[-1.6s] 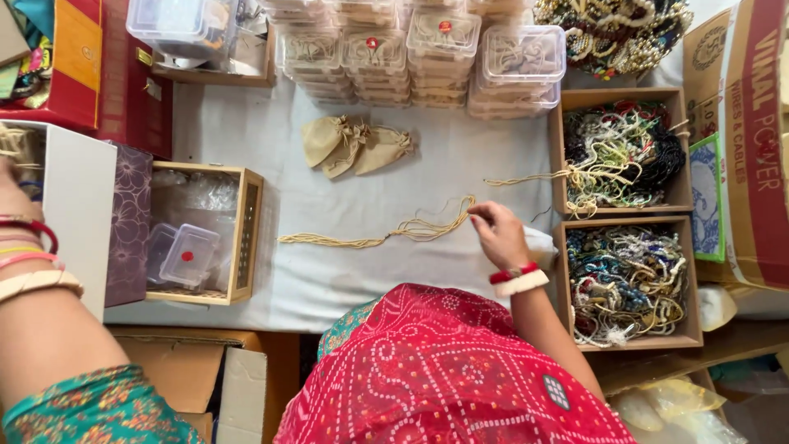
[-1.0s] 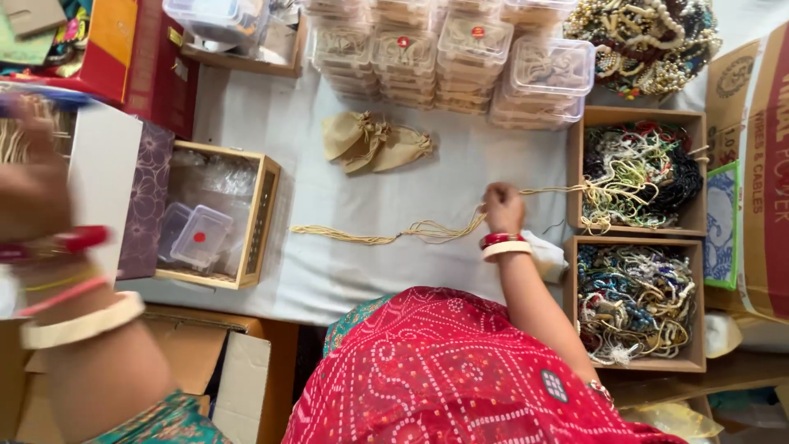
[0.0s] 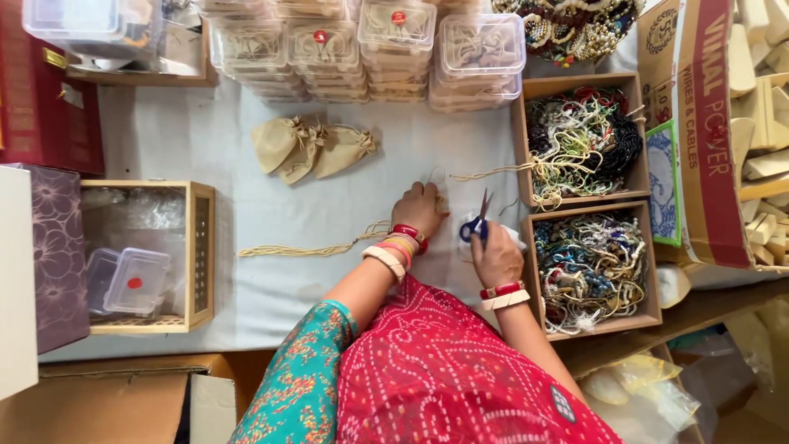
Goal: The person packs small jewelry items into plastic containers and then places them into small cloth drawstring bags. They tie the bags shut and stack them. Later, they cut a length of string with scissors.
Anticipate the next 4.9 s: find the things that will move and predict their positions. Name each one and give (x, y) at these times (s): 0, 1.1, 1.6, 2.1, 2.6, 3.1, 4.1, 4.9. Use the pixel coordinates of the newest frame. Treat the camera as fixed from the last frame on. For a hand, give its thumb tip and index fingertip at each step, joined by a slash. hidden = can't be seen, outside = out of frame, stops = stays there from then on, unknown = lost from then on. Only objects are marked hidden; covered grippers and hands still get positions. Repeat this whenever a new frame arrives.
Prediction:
gold multi-strand beaded string: (364, 237) (367, 237) (370, 235) (331, 242) (336, 237) (331, 243) (338, 237) (332, 232)
blue-handled scissors: (478, 222) (427, 246) (436, 245) (414, 232) (415, 235) (368, 256) (397, 231) (377, 263)
left hand: (445, 207)/(433, 191) (364, 223)/(365, 212) (371, 218)/(364, 217) (318, 221)/(309, 219) (315, 183)/(318, 186) (236, 174)/(239, 161) (240, 215)/(228, 209) (312, 213)/(319, 217)
right hand: (475, 235)/(488, 226) (441, 261)/(438, 239) (435, 263)/(434, 247) (412, 244)/(407, 234) (415, 249)/(409, 239) (377, 270)/(360, 257) (397, 246)/(389, 231) (390, 274)/(369, 260)

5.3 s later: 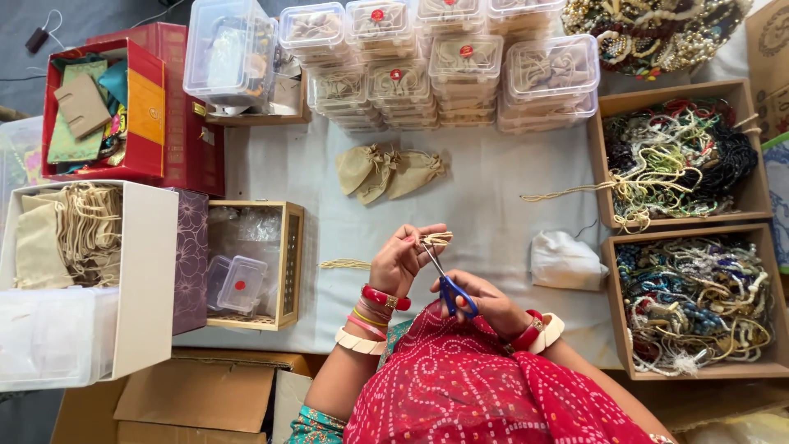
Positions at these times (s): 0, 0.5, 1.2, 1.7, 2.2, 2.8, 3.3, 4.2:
gold multi-strand beaded string: (425, 244) (379, 266) (419, 260) (430, 257) (431, 228) (401, 169) (418, 286) (418, 283)
blue-handled scissors: (446, 282) (454, 273) (509, 248) (486, 254) (495, 253) (508, 239) (499, 253) (479, 264)
left hand: (409, 236)/(415, 242) (434, 250)/(440, 253) (53, 354)/(39, 351) (429, 259)/(422, 242) (412, 206)/(405, 203) (394, 144)/(404, 136) (385, 309)/(389, 307) (403, 243)/(419, 234)
right hand: (460, 301)/(436, 289) (467, 291)/(444, 282) (519, 261)/(495, 251) (488, 267)/(481, 256) (495, 264)/(490, 251) (505, 254)/(501, 242) (496, 268)/(496, 252) (480, 279)/(477, 266)

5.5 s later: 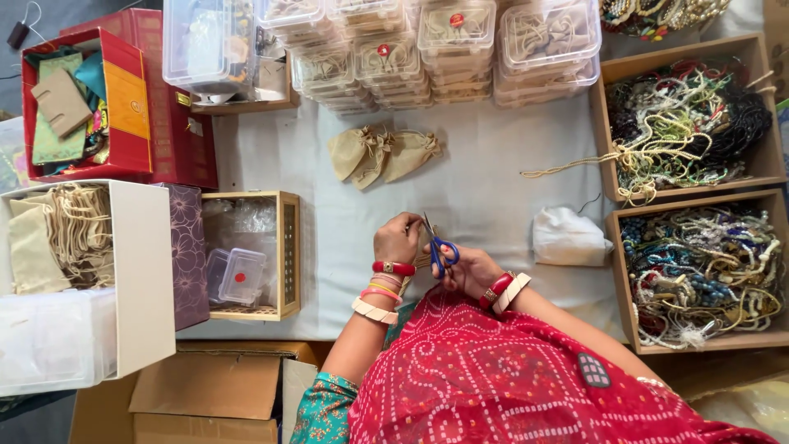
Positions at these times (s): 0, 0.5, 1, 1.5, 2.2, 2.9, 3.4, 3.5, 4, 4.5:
gold multi-strand beaded string: (422, 258) (425, 256) (422, 250) (422, 250) (423, 241) (417, 252) (424, 241) (426, 241) (426, 241) (438, 213)
blue-handled scissors: (436, 244) (440, 242) (486, 219) (466, 227) (466, 235) (447, 230) (453, 224) (464, 224) (512, 205) (504, 208)
left hand: (418, 220)/(418, 219) (419, 217)/(421, 217) (292, 197)/(303, 198) (409, 203)/(413, 186) (418, 178)/(417, 178) (428, 210)/(429, 212) (417, 211)/(417, 210) (380, 202)/(380, 201) (311, 234)/(299, 237) (440, 231)/(429, 226)
right hand: (447, 247)/(428, 251) (445, 253)/(432, 248) (487, 227)/(471, 223) (469, 235)/(457, 231) (473, 239)/(456, 235) (455, 240)/(437, 237) (459, 238)/(443, 230) (465, 233)/(456, 223) (514, 218)/(524, 206) (518, 223)/(515, 222)

